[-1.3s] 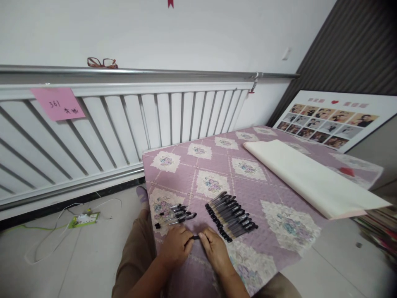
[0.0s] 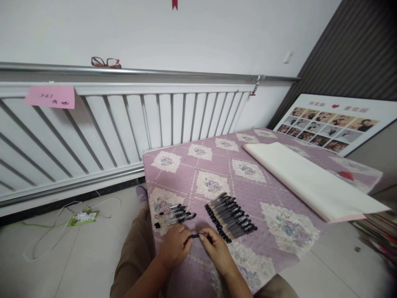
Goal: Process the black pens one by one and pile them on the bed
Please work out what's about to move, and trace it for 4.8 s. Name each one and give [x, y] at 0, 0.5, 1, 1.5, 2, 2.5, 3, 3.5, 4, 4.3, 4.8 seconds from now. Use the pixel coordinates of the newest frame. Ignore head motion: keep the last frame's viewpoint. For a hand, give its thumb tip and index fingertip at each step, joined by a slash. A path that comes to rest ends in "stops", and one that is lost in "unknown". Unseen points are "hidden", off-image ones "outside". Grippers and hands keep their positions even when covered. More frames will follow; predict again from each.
black gel pen: [192, 237] [192, 236] [192, 237] [184, 229] [184, 227] [188, 232] [191, 235] [190, 234] [191, 236] [192, 236] [193, 239]
pen cap with black clip: [191, 216] [191, 216] [191, 216] [191, 216] [194, 222] [207, 232] [206, 234] [208, 234] [202, 234] [201, 235] [202, 239]
left hand: [190, 239]/[192, 240] [190, 239]/[191, 239] [191, 239]/[192, 240] [184, 230]/[188, 228] [184, 230]/[188, 228] [188, 233]/[191, 234] [190, 237]/[192, 236] [189, 236]/[191, 236] [189, 240]/[193, 235] [188, 238]/[192, 234] [187, 240]/[192, 239]
right hand: [201, 234]/[200, 236] [201, 233]/[200, 234] [200, 233]/[200, 238] [197, 223]/[196, 213] [194, 223]/[192, 219] [211, 231]/[209, 229] [209, 231]/[207, 230] [212, 230]/[210, 229] [201, 233]/[201, 229] [200, 234]/[199, 230] [200, 237]/[197, 238]

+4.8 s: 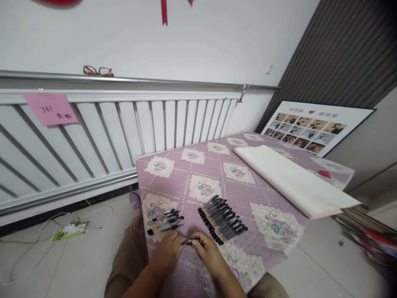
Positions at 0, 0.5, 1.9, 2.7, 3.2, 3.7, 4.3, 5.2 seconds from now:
pen cap with black clip: [194, 242] [196, 238] [194, 238] [192, 237] [198, 235] [196, 237] [187, 238] [187, 238]
right hand: [193, 239]/[190, 241] [195, 238]/[194, 231] [195, 237]/[193, 232] [193, 237]/[191, 232] [202, 233]/[200, 230] [195, 237]/[192, 235] [189, 242]/[189, 250] [190, 244]/[189, 247]

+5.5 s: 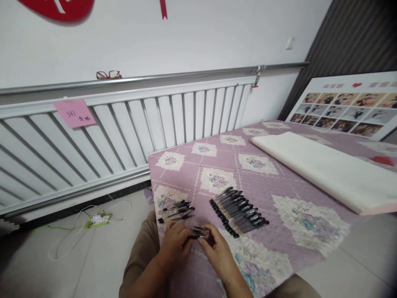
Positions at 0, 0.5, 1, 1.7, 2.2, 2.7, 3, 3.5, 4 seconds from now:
right hand: [201, 237]/[200, 231] [203, 238]/[199, 235] [203, 235]/[201, 240] [209, 235]/[206, 233] [204, 240]/[200, 232] [202, 239]/[199, 240] stops

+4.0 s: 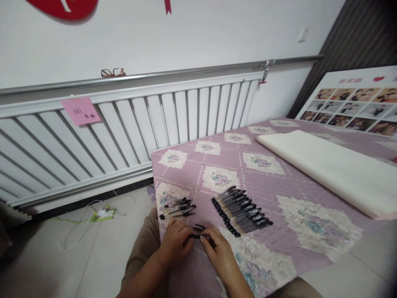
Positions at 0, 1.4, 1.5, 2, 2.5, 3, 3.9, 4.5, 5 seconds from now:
black gel pen: [194, 237] [193, 236] [193, 236] [193, 232] [194, 233] [185, 222] [191, 227] [196, 232] [199, 234]
pen cap with black clip: [200, 227] [200, 227] [200, 227] [200, 227] [200, 227] [200, 227] [223, 231] [212, 233] [211, 234]
left hand: [190, 237]/[195, 236] [191, 237]/[195, 236] [191, 237]/[195, 236] [191, 234]/[195, 231] [191, 235]/[192, 235] [185, 226]/[189, 223] [187, 228]/[192, 224] [190, 231]/[195, 230] [193, 235]/[196, 234]
right hand: [202, 236]/[201, 237] [202, 236]/[199, 235] [202, 236]/[200, 239] [209, 230]/[206, 231] [212, 228]/[209, 228] [207, 233]/[203, 227] [221, 228]/[220, 225] [209, 233]/[209, 229] [210, 234]/[208, 225]

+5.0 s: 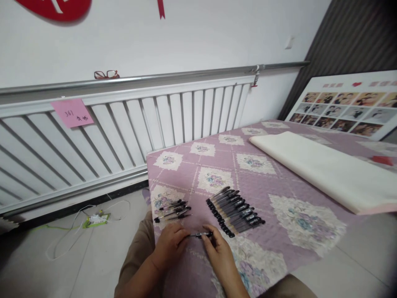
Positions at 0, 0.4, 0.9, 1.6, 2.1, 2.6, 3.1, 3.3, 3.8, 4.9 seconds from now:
black gel pen: [193, 235] [196, 237] [200, 236] [242, 229] stops
pen cap with black clip: [205, 234] [207, 233] [217, 231] [254, 224] stops
black gel pen: [169, 218] [169, 218] [169, 218] [169, 218] [169, 218] [170, 217] [175, 220] [176, 223] [172, 227] [170, 228]
left hand: [187, 237]/[191, 235] [188, 242]/[193, 238] [180, 231]/[185, 228] [179, 228]/[184, 229] [178, 227]/[184, 228] [175, 226]/[180, 217] [175, 227]/[181, 215] [177, 227]/[183, 219] [177, 226]/[184, 223] [175, 227]/[182, 223]
right hand: [204, 235]/[202, 226] [207, 234]/[207, 223] [219, 228]/[220, 221] [250, 200]/[248, 197] [247, 198]/[246, 196] [206, 211]/[203, 208] [190, 221]/[185, 215] [190, 223]/[186, 222] [190, 224]/[186, 215] [187, 215]/[181, 207]

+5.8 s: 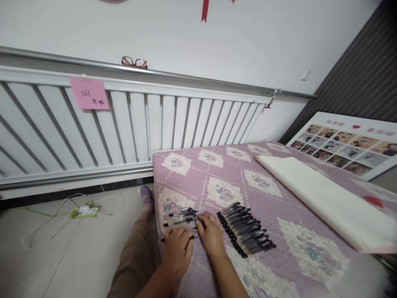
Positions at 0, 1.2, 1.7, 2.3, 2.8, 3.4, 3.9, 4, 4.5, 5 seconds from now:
black gel pen: [180, 238] [180, 239] [180, 239] [180, 238] [182, 241] [183, 242] [184, 242] [184, 243] [187, 243] [187, 244]
pen cap with black clip: [198, 223] [199, 228] [200, 230] [201, 232] [206, 234] stops
left hand: [189, 240]/[196, 237] [189, 240]/[196, 236] [189, 240]/[196, 238] [189, 241]/[196, 238] [192, 244]/[198, 241] [194, 246]/[199, 241] [193, 246]/[198, 244] [193, 246]/[198, 245] stops
right hand: [199, 221]/[197, 218] [204, 221]/[200, 217] [202, 222]/[199, 221] [203, 222]/[201, 223] [216, 241]/[213, 235] [211, 244]/[207, 241] [207, 247]/[202, 245] [207, 248]/[201, 245] [204, 249]/[200, 243] [204, 248]/[200, 248]

